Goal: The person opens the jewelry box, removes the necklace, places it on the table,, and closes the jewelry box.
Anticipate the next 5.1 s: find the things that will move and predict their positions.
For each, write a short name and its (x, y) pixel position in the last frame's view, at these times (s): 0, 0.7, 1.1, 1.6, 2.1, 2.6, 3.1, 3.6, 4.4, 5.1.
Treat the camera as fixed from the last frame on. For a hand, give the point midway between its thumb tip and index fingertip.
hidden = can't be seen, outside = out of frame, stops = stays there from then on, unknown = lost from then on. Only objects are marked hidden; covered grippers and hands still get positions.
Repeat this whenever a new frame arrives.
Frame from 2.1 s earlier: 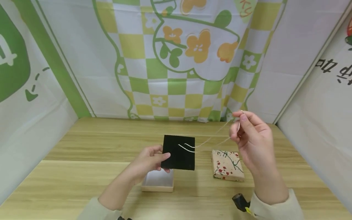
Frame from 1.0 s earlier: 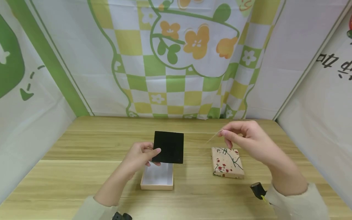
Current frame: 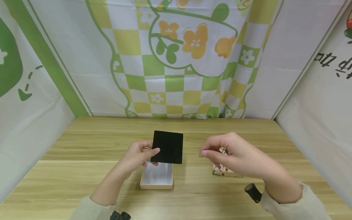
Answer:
thin silver necklace: (199, 160) (194, 156) (194, 152) (193, 148) (194, 146) (200, 146) stops
black square insert pad: (167, 147) (168, 149) (167, 149) (167, 151) (167, 152) (165, 152) (162, 152) (156, 162) (158, 171) (159, 173)
left hand: (153, 150) (154, 151) (154, 150) (153, 153) (152, 154) (151, 153) (148, 154) (142, 162) (147, 165) (149, 171)
right hand: (197, 156) (194, 137) (192, 129) (195, 126) (197, 128) (195, 119) (172, 139) (166, 152) (167, 158) (173, 157)

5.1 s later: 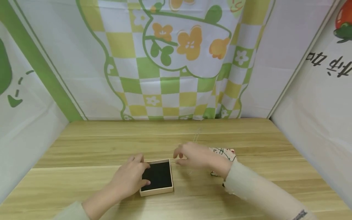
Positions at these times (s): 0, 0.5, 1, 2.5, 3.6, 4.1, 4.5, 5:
black square insert pad: (157, 176) (160, 176) (157, 176) (163, 174) (173, 162) (177, 160) (179, 155) hidden
beige jewelry box base: (157, 179) (159, 179) (158, 177) (165, 176) (174, 164) (178, 161) (182, 156) (174, 151)
floral jewelry box lid: (224, 158) (224, 158) (224, 158) (228, 161) (219, 152) (214, 143) (212, 140) (200, 145)
left hand: (146, 175) (156, 173) (141, 173) (149, 170) (158, 160) (161, 157) (165, 150) (172, 147)
right hand: (170, 159) (201, 151) (216, 145) (215, 159) (205, 148) (200, 141) (194, 139) (186, 142)

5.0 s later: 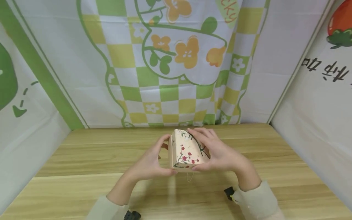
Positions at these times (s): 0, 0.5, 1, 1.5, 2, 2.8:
beige jewelry box base: (173, 156) (171, 158) (180, 160) (182, 156) (173, 163) hidden
floral jewelry box lid: (189, 149) (186, 151) (184, 150) (183, 151) (173, 158) hidden
left hand: (171, 152) (171, 153) (169, 148) (166, 141) (158, 151) unknown
right hand: (185, 148) (182, 150) (179, 149) (183, 140) (178, 147) unknown

